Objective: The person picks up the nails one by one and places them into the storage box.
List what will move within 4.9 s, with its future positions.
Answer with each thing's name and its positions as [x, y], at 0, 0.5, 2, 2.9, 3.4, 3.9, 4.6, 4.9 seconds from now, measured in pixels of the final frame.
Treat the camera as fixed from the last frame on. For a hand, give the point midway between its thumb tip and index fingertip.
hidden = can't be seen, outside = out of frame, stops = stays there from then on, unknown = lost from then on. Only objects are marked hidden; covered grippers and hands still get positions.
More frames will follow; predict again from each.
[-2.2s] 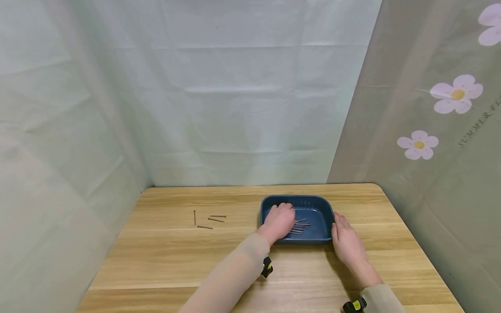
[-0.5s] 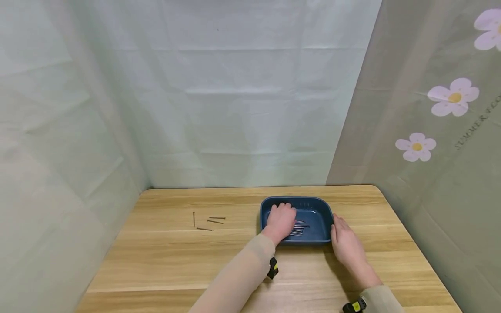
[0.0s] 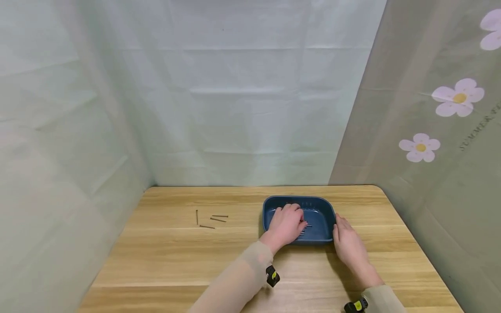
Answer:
dark metal nail: [207, 227] [207, 227] [207, 227] [207, 227] [208, 227] [209, 226] [216, 220] [241, 217]
left hand: [295, 224] [287, 229] [201, 234] [193, 228] [193, 228] [193, 229] [201, 226] [226, 222]

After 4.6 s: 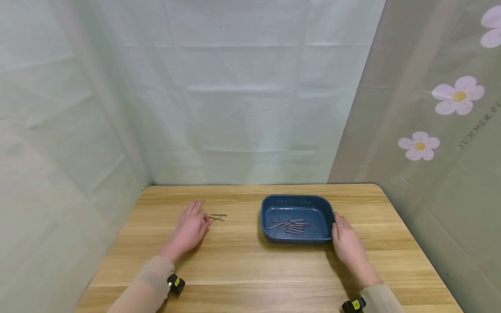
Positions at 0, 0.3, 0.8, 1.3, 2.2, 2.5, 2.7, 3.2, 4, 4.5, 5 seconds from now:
dark metal nail: [214, 219] [239, 216] [287, 224] hidden hidden [278, 233] stops
left hand: [200, 225] [225, 221] [271, 227] [266, 230] [273, 226] [269, 224] [267, 223] [246, 218] [186, 213] [186, 215] [185, 217]

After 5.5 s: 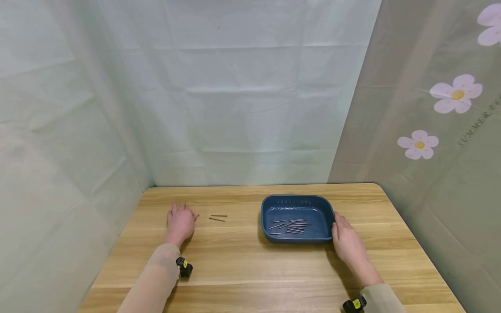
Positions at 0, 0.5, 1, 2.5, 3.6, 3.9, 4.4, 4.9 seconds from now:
dark metal nail: [196, 217] [218, 211] [252, 208] [318, 231] [313, 234] stops
left hand: [185, 219] [207, 213] [242, 210] [310, 231] [307, 226] [301, 226] [297, 226] [283, 223]

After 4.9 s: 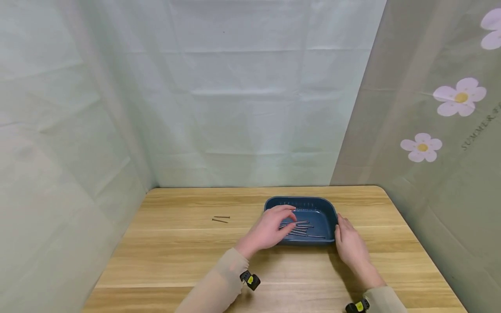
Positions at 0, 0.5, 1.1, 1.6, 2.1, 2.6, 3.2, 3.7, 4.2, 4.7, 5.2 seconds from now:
dark metal nail: [220, 221] [220, 221] [220, 221] [220, 221] [220, 221] [221, 221] [221, 222] [222, 223] [222, 223] [221, 223] [235, 217]
left hand: [287, 225] [259, 228] [225, 229] [211, 226] [208, 223] [209, 222] [209, 223] [209, 224] [209, 224] [208, 224] [222, 219]

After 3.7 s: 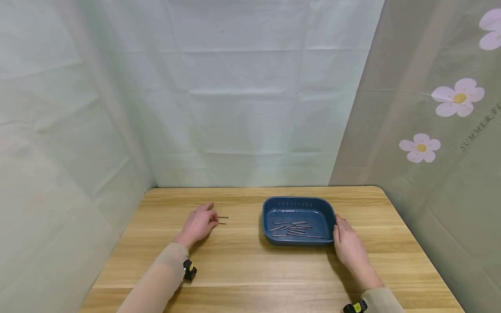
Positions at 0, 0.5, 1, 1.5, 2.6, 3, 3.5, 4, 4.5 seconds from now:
dark metal nail: [220, 223] [220, 224] [219, 223] [233, 217] [269, 211] [281, 211] [294, 210] [299, 213] [299, 220]
left hand: [207, 224] [207, 224] [207, 225] [221, 219] [257, 214] [269, 216] [281, 215] [287, 214] [287, 215]

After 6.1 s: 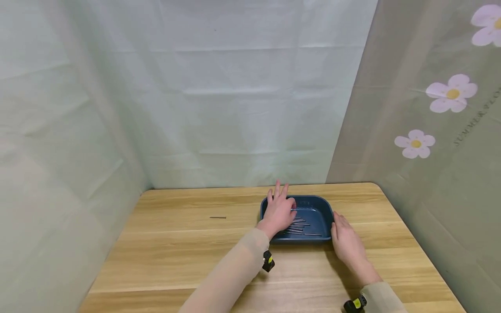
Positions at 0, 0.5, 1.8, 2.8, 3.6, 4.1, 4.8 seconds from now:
left hand: [286, 212] [275, 212] [218, 221] [211, 220] stops

